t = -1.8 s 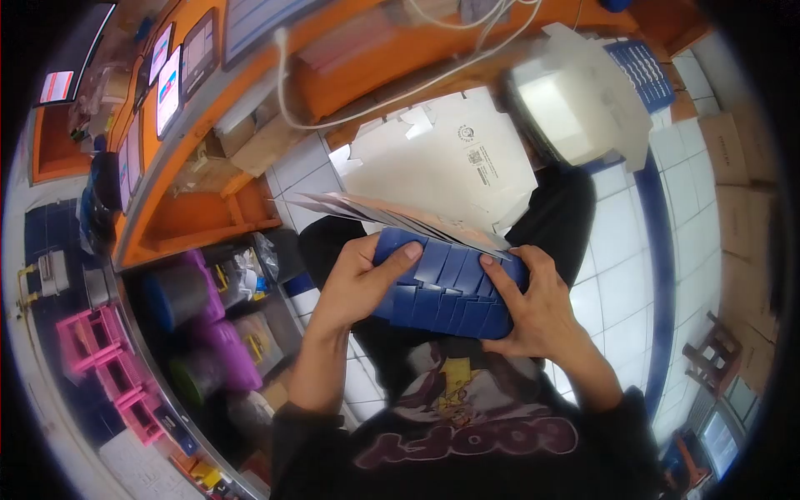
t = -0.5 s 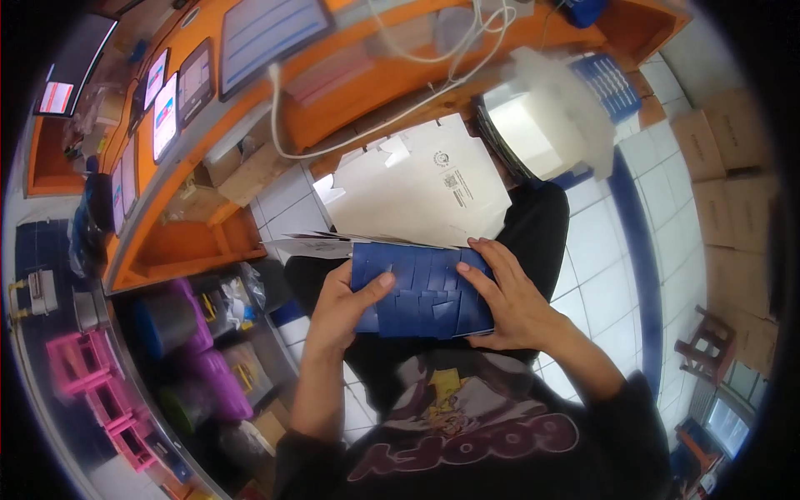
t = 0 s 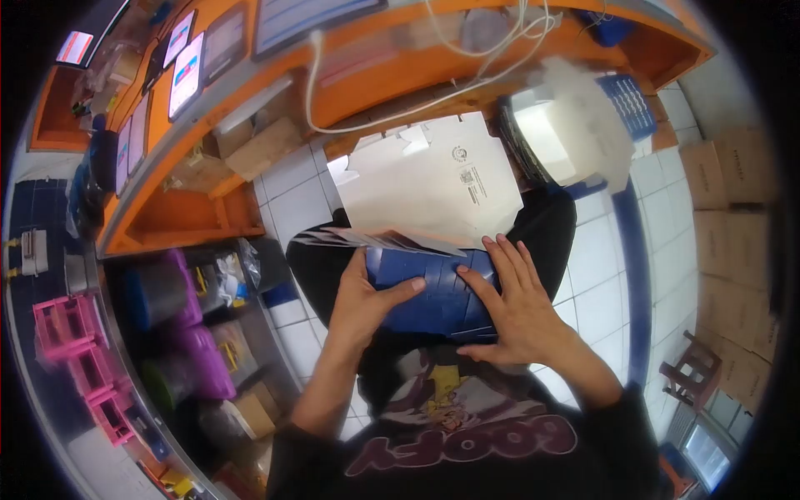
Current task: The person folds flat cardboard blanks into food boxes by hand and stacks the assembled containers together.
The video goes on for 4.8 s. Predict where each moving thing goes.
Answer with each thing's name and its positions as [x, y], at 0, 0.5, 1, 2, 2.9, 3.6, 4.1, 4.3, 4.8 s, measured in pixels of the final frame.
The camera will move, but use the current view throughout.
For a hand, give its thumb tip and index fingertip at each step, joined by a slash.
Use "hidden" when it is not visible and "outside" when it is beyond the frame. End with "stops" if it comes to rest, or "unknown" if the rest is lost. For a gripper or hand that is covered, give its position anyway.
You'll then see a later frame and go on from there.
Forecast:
stack of nested blue and white food boxes: [428, 285] [424, 285] [430, 286] [395, 270] [396, 275] [396, 287] [397, 294] stops
left hand: [424, 283]/[398, 248] [432, 285]/[362, 242] [429, 285]/[364, 238] [380, 255]/[367, 244] [384, 265]/[382, 253] [372, 260]/[391, 268] [376, 266]/[394, 278] [375, 261]/[387, 280] [380, 263]/[375, 289]
right hand: [472, 337]/[461, 270] [472, 345]/[450, 288] [490, 345]/[475, 293] [437, 322]/[423, 240] [432, 317]/[414, 258] [440, 332]/[395, 277] [438, 338]/[397, 279] [430, 343]/[389, 282] [424, 350]/[391, 286]

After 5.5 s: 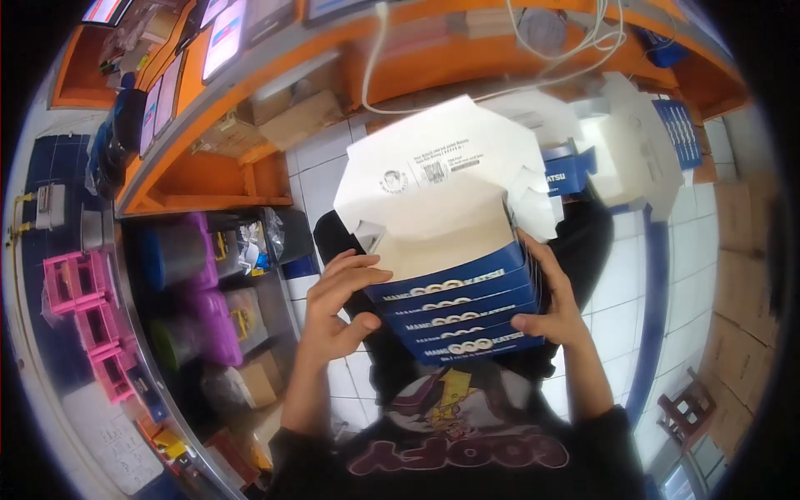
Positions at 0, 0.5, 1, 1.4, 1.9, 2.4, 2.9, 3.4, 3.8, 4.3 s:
stack of nested blue and white food boxes: [450, 269] [447, 299] [470, 301] [433, 314] [435, 320] [406, 282] [377, 293] [390, 245] [418, 213] [425, 209]
left hand: [391, 317]/[386, 275] [370, 277]/[375, 305] [300, 345]/[318, 306] [350, 327]/[371, 310] [358, 329]/[376, 307] [358, 313]/[379, 299] [311, 334]/[337, 305] [334, 273]/[361, 261] [369, 220]/[391, 228] [394, 232]/[395, 254]
right hand: [512, 325]/[519, 235] [514, 330]/[505, 276] [530, 323]/[502, 294] [528, 321]/[494, 297] [526, 321]/[491, 299] [451, 311]/[469, 259] [407, 377]/[440, 272] [431, 295]/[458, 217] [451, 248]/[475, 223] [468, 237]/[480, 232]

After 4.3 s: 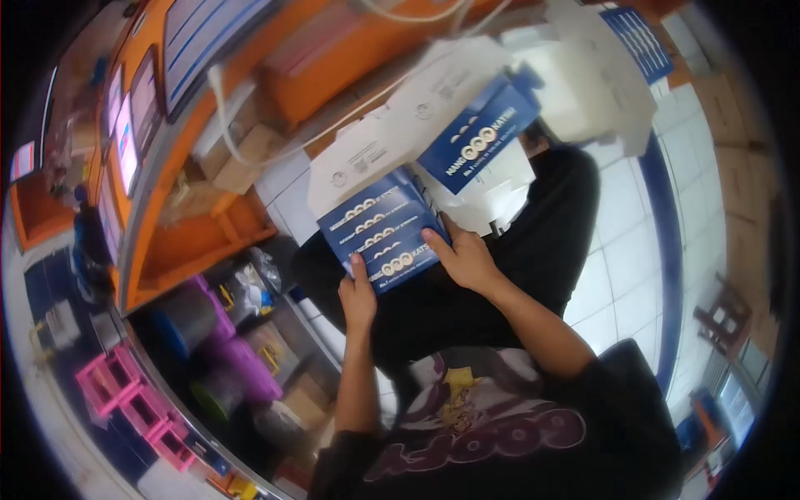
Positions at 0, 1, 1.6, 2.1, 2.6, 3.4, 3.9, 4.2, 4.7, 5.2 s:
stack of nested blue and white food boxes: [379, 219] [367, 314] [368, 328] [370, 325] [375, 327] [361, 275] [382, 274] [398, 230] [403, 230] [371, 266]
left hand: [355, 253]/[369, 268] [370, 310]/[327, 276] [366, 322]/[330, 302] [360, 316]/[339, 293] [362, 319]/[358, 305] [269, 323]/[299, 291] [299, 286]/[321, 278] [353, 253]/[354, 241] [339, 227]/[368, 244] [326, 296]/[349, 276]
right hand: [427, 236]/[445, 220] [432, 353]/[399, 322] [429, 361]/[399, 321] [429, 360]/[403, 316] [423, 360]/[396, 318] [426, 287]/[424, 222] [432, 261]/[429, 238] [439, 221]/[442, 209] [415, 184]/[441, 202] [428, 296]/[424, 233]

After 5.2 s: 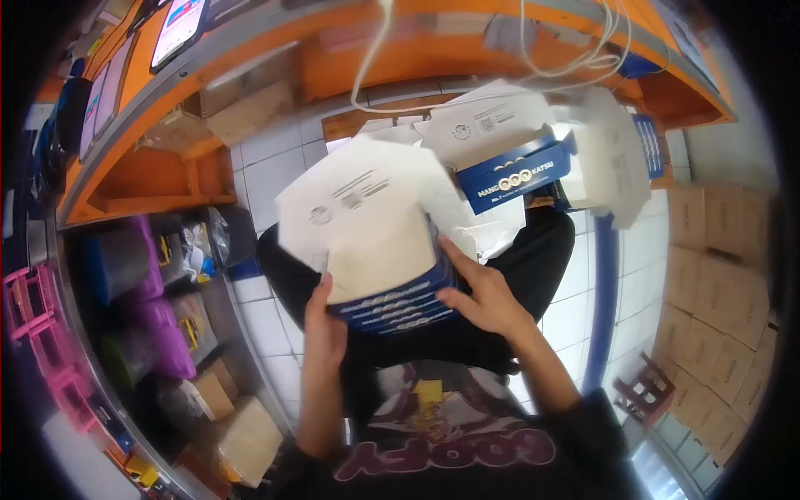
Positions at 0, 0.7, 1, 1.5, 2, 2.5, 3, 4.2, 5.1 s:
stack of nested blue and white food boxes: [381, 256] [403, 225] [402, 238] [390, 220] [411, 248] stops
blue and white food box: [505, 155] [503, 156] [502, 166] [535, 241] [568, 296] [606, 309] [567, 266] [462, 298] [409, 219]
blue and white food box: [515, 181] [508, 186] [514, 205] [534, 274] [575, 288] [632, 284] hidden [542, 197] [542, 197]
left hand: [322, 275]/[345, 261] [352, 255]/[338, 230] [345, 265]/[327, 241] [336, 258]/[318, 237] [508, 360]/[472, 293] [532, 304]/[499, 244] [524, 263]/[507, 208] [379, 283]/[390, 257] [327, 241]/[317, 212]
right hand: [438, 299]/[446, 240] [541, 164]/[548, 140] [552, 202]/[553, 195] [560, 269]/[562, 266] [595, 373]/[604, 370] [636, 372]/[638, 369] [559, 356]/[570, 352] [553, 343]/[578, 269] [493, 212]/[484, 175]

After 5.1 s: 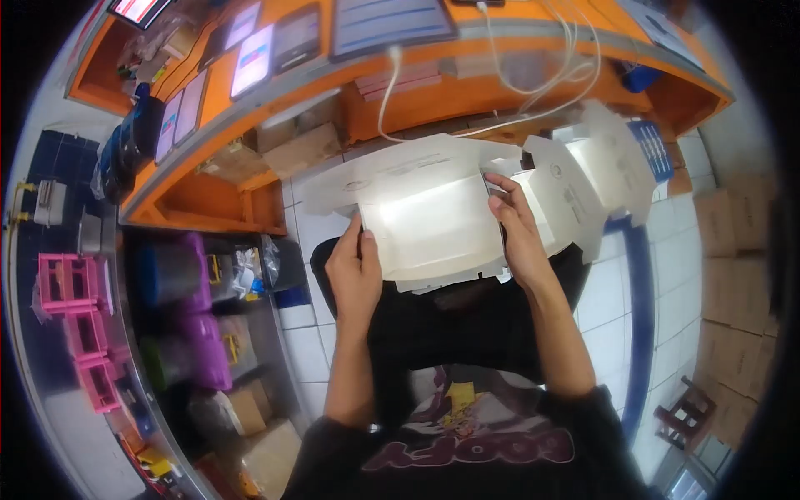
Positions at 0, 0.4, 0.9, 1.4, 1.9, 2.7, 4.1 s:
blue and white food box: [550, 204] [550, 204] [550, 204] [550, 204] [550, 204] [558, 219] [434, 209]
left hand: [363, 233]/[356, 213] [364, 225]/[373, 215] [364, 223]/[373, 216] [365, 218]/[373, 225] [504, 304]/[503, 297] [544, 259]/[540, 256] [355, 224]/[372, 235]
right hand: [490, 203]/[485, 179] [483, 198]/[473, 197] [483, 194]/[476, 186] [478, 185]/[484, 189] [594, 256]/[589, 254] [581, 251]/[577, 249] [494, 171]/[484, 163]

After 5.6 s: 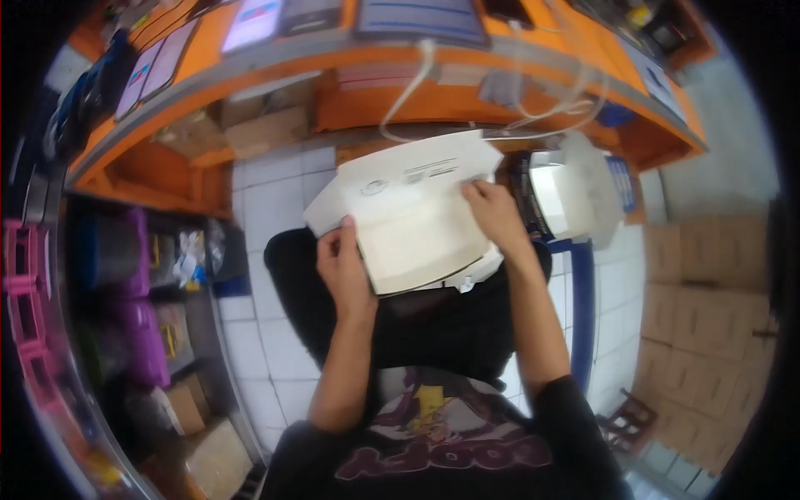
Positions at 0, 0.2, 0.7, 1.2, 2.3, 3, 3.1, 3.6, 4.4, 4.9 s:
blue and white food box: [569, 194] [569, 194] [611, 200] [390, 189] [416, 225] [412, 231] [410, 226] [412, 225] hidden hidden
blue and white food box: hidden hidden [556, 185] [556, 185] [556, 185] [556, 185] [556, 185] [556, 185] [446, 189] [408, 211]
left hand: [346, 220]/[352, 230] [348, 223]/[355, 233] [342, 246]/[345, 252] [346, 233]/[327, 205] [336, 234]/[344, 220] [339, 227]/[346, 230] [336, 226]/[343, 233] [335, 227]/[346, 238] [391, 229]/[351, 199] [344, 248]/[330, 230]
right hand: [462, 188]/[466, 195] [492, 188]/[490, 194] [579, 254]/[581, 242] [561, 279]/[571, 183] [473, 187]/[461, 179] [459, 183]/[465, 191] [454, 176]/[455, 185] [492, 179]/[491, 186] [482, 261]/[464, 252] [496, 168]/[468, 160]

